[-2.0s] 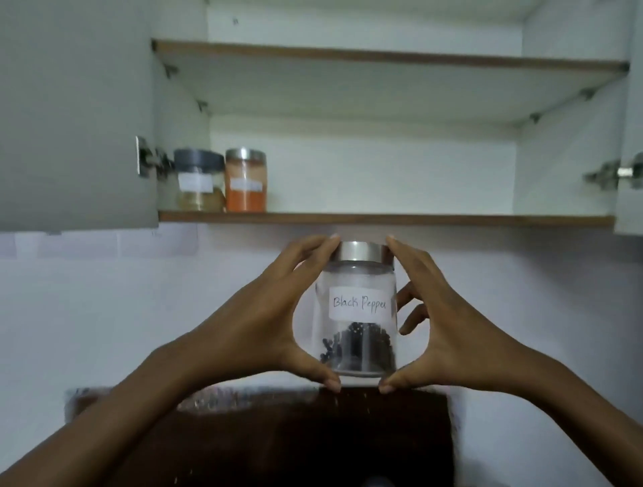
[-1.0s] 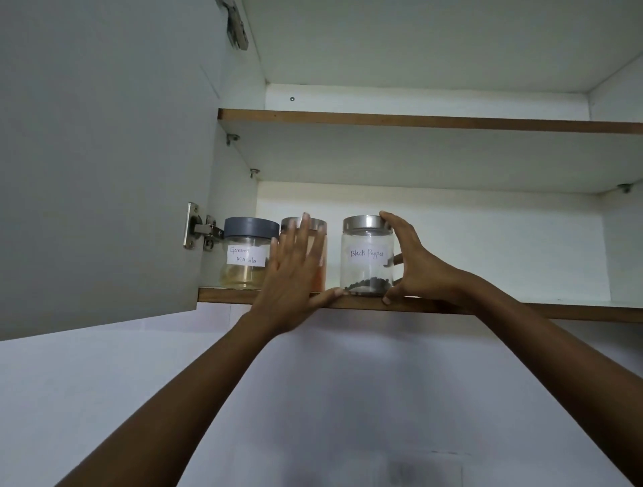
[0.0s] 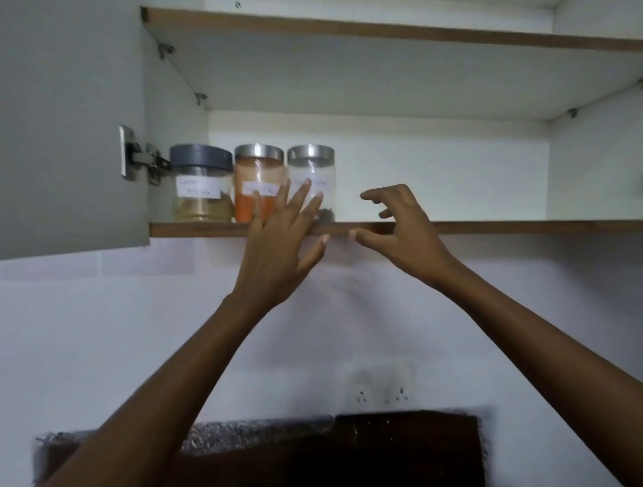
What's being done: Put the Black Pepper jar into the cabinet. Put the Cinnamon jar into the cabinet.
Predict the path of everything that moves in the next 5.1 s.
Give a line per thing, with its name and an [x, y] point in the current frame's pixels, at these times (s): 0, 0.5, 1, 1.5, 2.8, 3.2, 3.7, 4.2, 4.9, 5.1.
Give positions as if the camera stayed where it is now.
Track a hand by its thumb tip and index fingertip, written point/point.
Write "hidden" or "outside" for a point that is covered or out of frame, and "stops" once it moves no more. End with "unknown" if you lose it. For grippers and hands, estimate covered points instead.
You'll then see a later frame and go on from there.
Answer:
left hand: [328, 233]/[318, 190] outside outside outside unknown
right hand: [351, 231]/[359, 194] outside outside outside outside unknown

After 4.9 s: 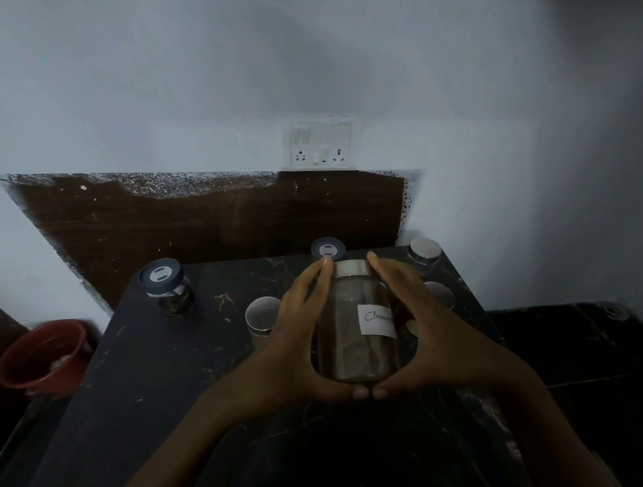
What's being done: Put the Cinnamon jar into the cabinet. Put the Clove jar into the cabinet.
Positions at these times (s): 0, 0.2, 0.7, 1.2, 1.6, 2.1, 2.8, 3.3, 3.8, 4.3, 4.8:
Cinnamon glass jar with steel lid: [358, 321] [360, 313] [360, 284] [369, 17] outside outside outside outside outside hidden hidden
left hand: [371, 394]/[333, 252] [359, 387]/[328, 251] [356, 351]/[339, 216] [359, 127]/outside outside outside outside outside [258, 38]/outside [270, 318]/[271, 284] [256, 362]/[262, 322]
right hand: [374, 393]/[370, 257] [388, 393]/[379, 246] [384, 351]/[372, 210] [386, 131]/outside outside outside outside outside [229, 15]/outside [259, 314]/[269, 265] [254, 336]/[265, 296]

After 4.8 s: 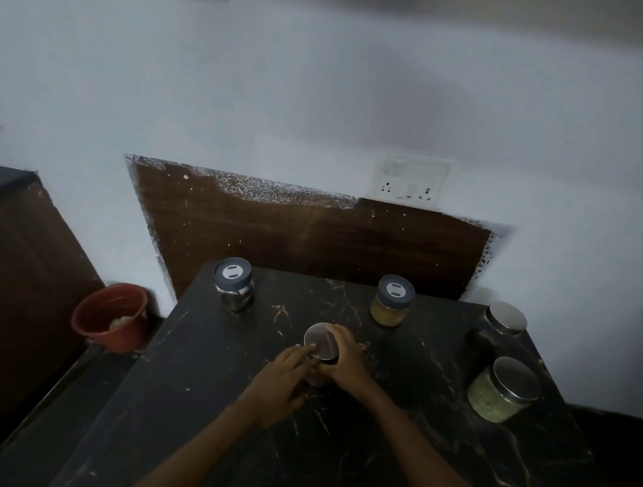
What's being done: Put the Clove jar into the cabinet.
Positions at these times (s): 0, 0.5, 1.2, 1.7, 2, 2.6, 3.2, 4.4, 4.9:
Cinnamon glass jar with steel lid: [320, 354] [327, 342] [422, 375] [419, 357] [419, 352] [424, 348] [419, 350] [411, 344] [470, 182]
left hand: [308, 393]/[321, 350] [319, 382]/[320, 305] [397, 431]/[378, 271] [394, 415]/[373, 263] [395, 418]/[386, 274] [405, 413]/[384, 273] [395, 415]/[379, 275] [392, 404]/[383, 271] [424, 266]/[435, 112]
right hand: [309, 362]/[327, 323] [329, 326]/[338, 303] [406, 294]/[382, 289] [404, 424]/[421, 283] [398, 418]/[414, 276] [421, 427]/[430, 275] [427, 433]/[418, 278] [421, 413]/[414, 272] [458, 273]/[481, 110]

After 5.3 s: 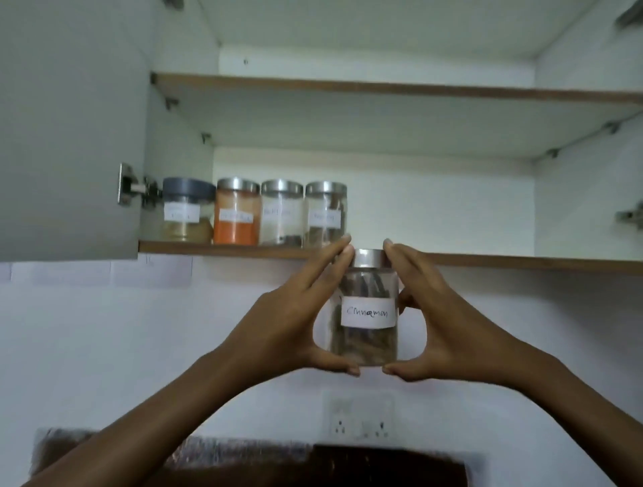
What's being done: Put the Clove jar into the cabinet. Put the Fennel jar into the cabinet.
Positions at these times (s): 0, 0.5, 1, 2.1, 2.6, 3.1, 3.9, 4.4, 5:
Cinnamon glass jar with steel lid: [366, 307] [377, 199] [373, 215] [372, 209] stops
left hand: [366, 377]/[358, 239] [372, 239]/[368, 155] [361, 241]/[334, 188] [452, 452]/[461, 444] outside outside outside outside outside
right hand: [382, 375]/[383, 241] [384, 241]/[390, 150] [383, 251]/[381, 176] [503, 458]/[500, 424] outside outside outside outside outside

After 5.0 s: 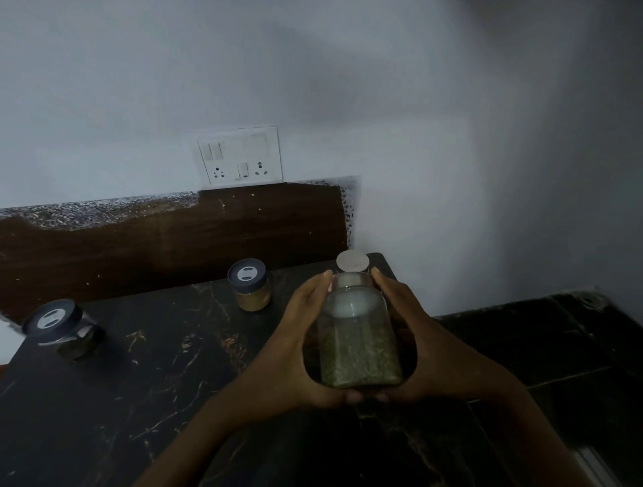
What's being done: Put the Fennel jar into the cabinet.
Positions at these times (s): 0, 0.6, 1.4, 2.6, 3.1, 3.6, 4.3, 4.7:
Fennel glass jar with steel lid: [359, 330] [360, 333] [361, 334] [323, 54] outside outside outside outside
left hand: [363, 398]/[335, 269] [368, 404]/[341, 267] [361, 401]/[345, 270] [308, 185]/outside unknown
right hand: [368, 399]/[373, 268] [376, 403]/[371, 268] [370, 401]/[365, 268] [355, 191]/outside unknown

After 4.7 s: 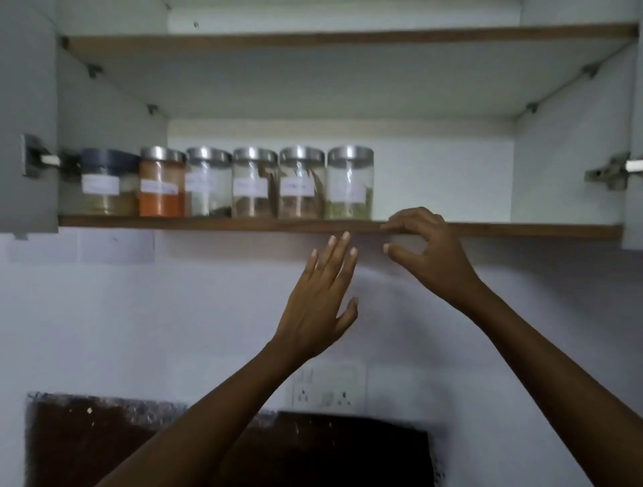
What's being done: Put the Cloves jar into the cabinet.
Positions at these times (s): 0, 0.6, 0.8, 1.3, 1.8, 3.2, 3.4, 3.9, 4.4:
left hand: [358, 295]/[353, 247] outside outside outside outside outside outside outside outside
right hand: [382, 245]/[381, 225] outside outside outside outside outside outside outside outside

